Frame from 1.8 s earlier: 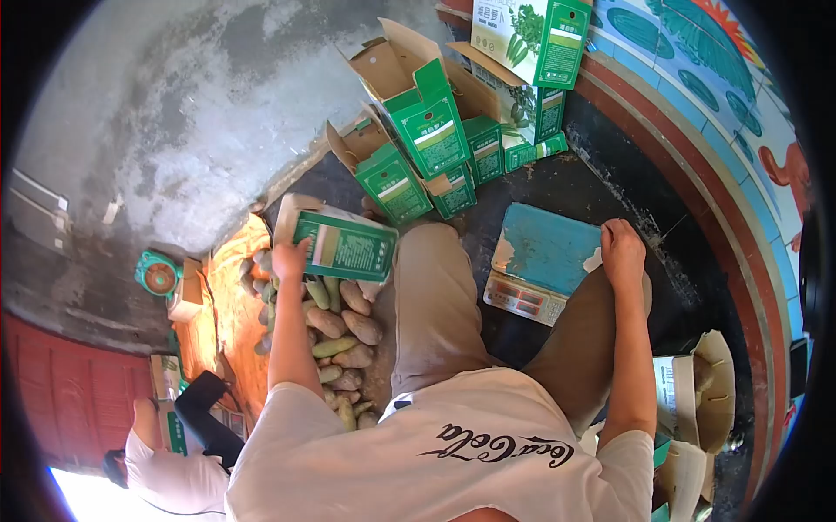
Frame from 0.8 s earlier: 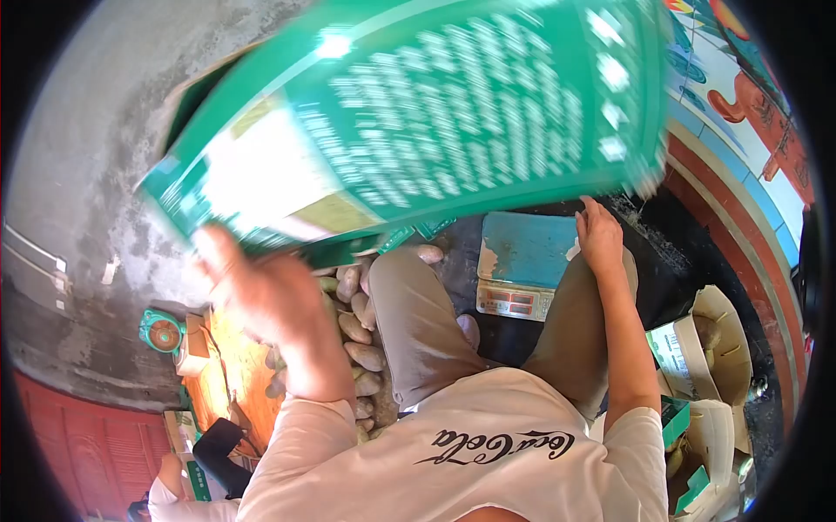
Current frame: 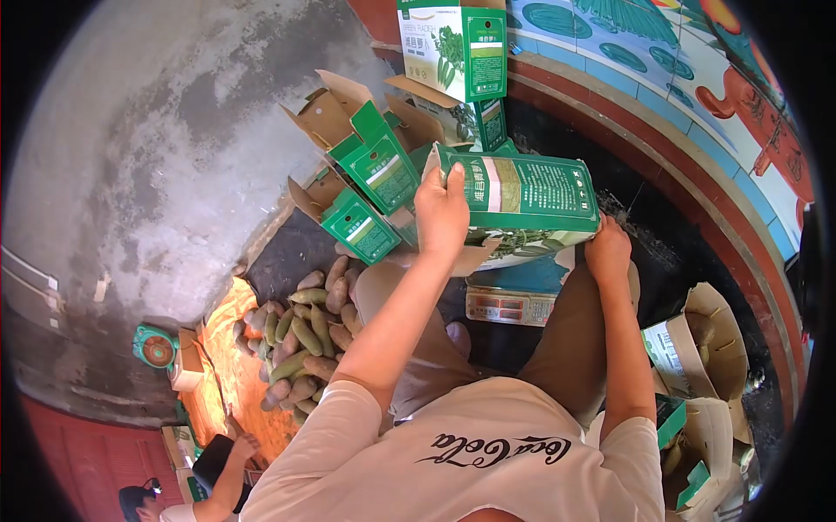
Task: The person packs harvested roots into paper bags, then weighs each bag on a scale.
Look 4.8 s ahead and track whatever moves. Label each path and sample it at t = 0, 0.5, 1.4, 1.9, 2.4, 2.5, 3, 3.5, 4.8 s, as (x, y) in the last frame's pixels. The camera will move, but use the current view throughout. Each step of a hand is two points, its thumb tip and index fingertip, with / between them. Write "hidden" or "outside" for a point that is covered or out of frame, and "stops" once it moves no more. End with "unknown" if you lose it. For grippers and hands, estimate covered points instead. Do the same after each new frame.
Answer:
green cardboard box with rope handles: (516, 206) (503, 212) (511, 207) (529, 227) (533, 228) (533, 229) (530, 228) (534, 226) (531, 233)
left hand: (456, 166)/(462, 171) (483, 177)/(487, 183) (498, 253)/(495, 241) (527, 265)/(526, 257) (517, 276)/(516, 263) (505, 278)/(506, 265) (499, 274)/(499, 263) (507, 273)/(507, 263) (371, 396)/(364, 388)
right hand: (594, 229)/(597, 211) (593, 223)/(598, 208) (599, 216)/(603, 204) (588, 222)/(591, 216) (580, 228)/(585, 227) (578, 229)/(584, 229) (570, 238)/(578, 237) stops

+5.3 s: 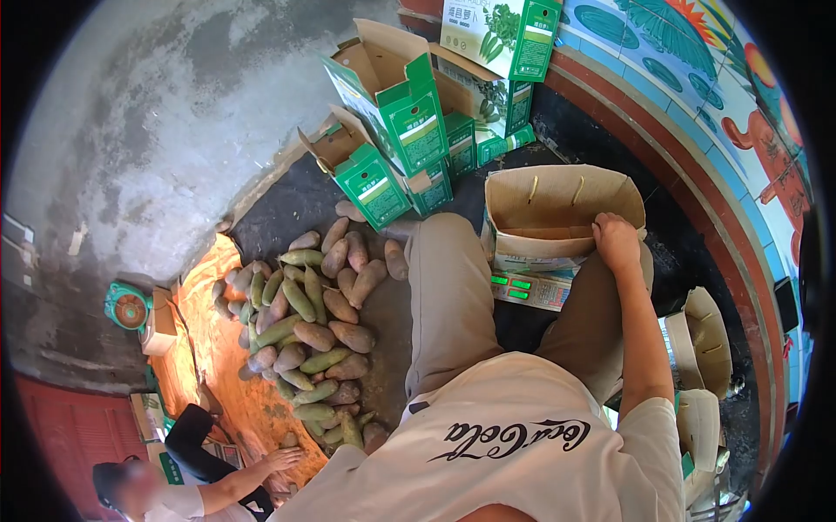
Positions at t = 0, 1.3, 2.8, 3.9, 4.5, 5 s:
green cardboard box with rope handles: (563, 217) (560, 218) (559, 219) (578, 208) stops
reddish-brown root: hidden hidden hidden (495, 193) (533, 221) hidden
right hand: (596, 226)/(602, 226) (597, 231)/(602, 230) (564, 249)/(575, 241) stops

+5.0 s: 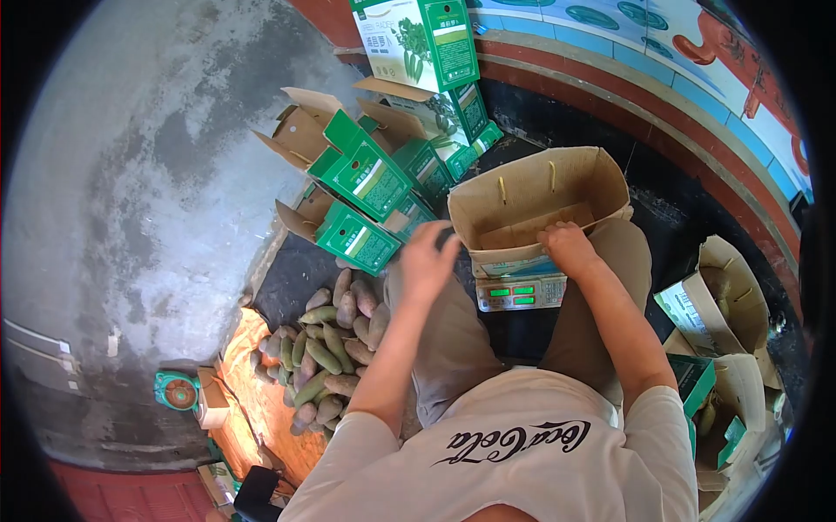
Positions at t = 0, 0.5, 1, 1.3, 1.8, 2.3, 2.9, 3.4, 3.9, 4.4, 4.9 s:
green cardboard box with rope handles: (538, 206) (535, 211) (530, 214) (523, 215) (515, 216) (513, 216) (516, 211) (518, 209) (527, 209) (533, 211) (542, 212)
plump brown root: (344, 385) (344, 385) (344, 385) (344, 385) (344, 385) (348, 384) (353, 386) (353, 386) (380, 400) (341, 321) (448, 230)
left hand: (454, 239)/(448, 225) (397, 415)/(390, 410) (436, 455)/(417, 448) (407, 414)/(385, 407) (375, 404)/(353, 397) (346, 384)/(326, 375) (343, 385)/(332, 376) (345, 389)/(339, 382) (371, 396)/(370, 406) (326, 337)/(334, 331) (432, 241)/(419, 234)

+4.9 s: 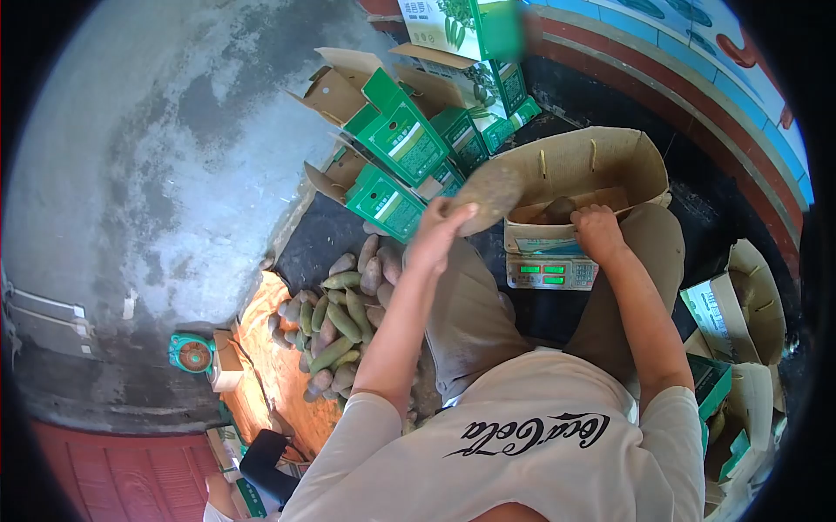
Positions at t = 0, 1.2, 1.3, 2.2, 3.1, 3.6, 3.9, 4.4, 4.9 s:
green cardboard box with rope handles: (583, 189) (576, 187) (576, 187) (555, 190) (553, 183) (558, 181) (563, 182) (571, 184) (577, 185)
plump brown root: (486, 198) (564, 221) stops
long brown root: (404, 293) (404, 293) (404, 293) (404, 293) (408, 292) (415, 287) (420, 301) (402, 311) (417, 186)
left hand: (474, 206)/(459, 199) (390, 301)/(381, 298) (399, 328)/(392, 327) (415, 357)/(402, 355) (405, 309)/(399, 314) (425, 297)/(425, 302) (420, 309)/(424, 315) (395, 326)/(404, 329) (391, 225)/(405, 228)

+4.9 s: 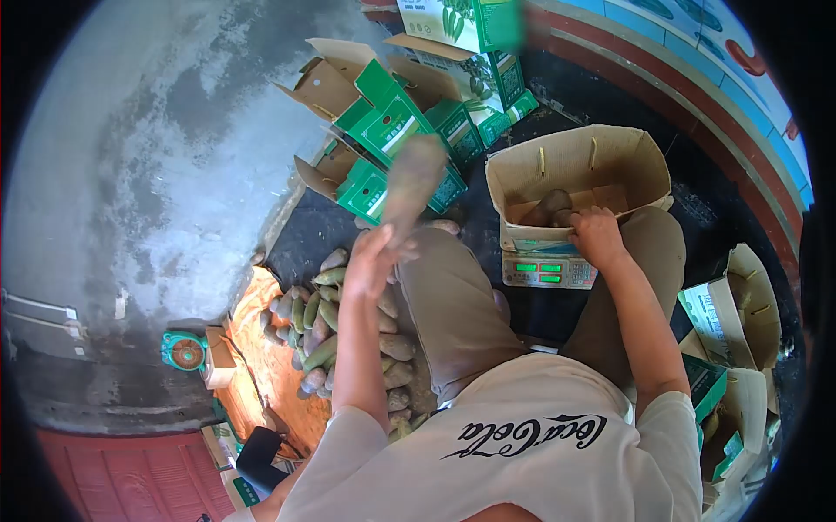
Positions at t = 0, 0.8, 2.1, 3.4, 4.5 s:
long brown root: (411, 183) (610, 195) stops
left hand: (385, 228)/(399, 229) (404, 214)/(406, 207) (412, 343)/(405, 337) (433, 335)/(428, 335) (434, 273)/(412, 280)
right hand: (574, 238)/(578, 228) (572, 242)/(576, 232) (570, 241)/(574, 230) (639, 185)/(643, 180) (637, 185)/(641, 182)

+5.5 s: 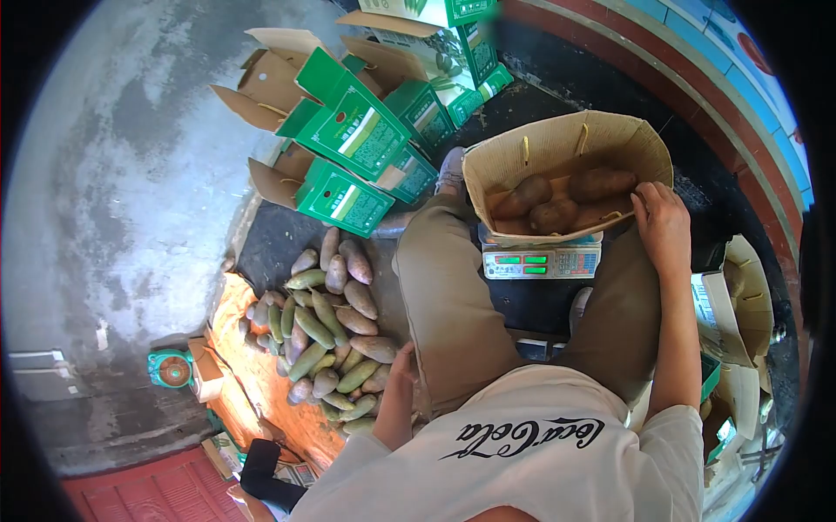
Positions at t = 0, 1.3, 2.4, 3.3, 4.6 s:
tapered brown root: (375, 348) (375, 348) (375, 348) (374, 346) (394, 349)
left hand: (417, 340)/(429, 336) (460, 208)/(434, 173) (402, 390)/(399, 387) (392, 347)/(376, 360) (407, 343)/(410, 354)
right hand: (639, 198)/(645, 193) (620, 215)/(628, 209) (589, 226)/(600, 223) (675, 195)/(673, 194) (667, 196)/(665, 201)

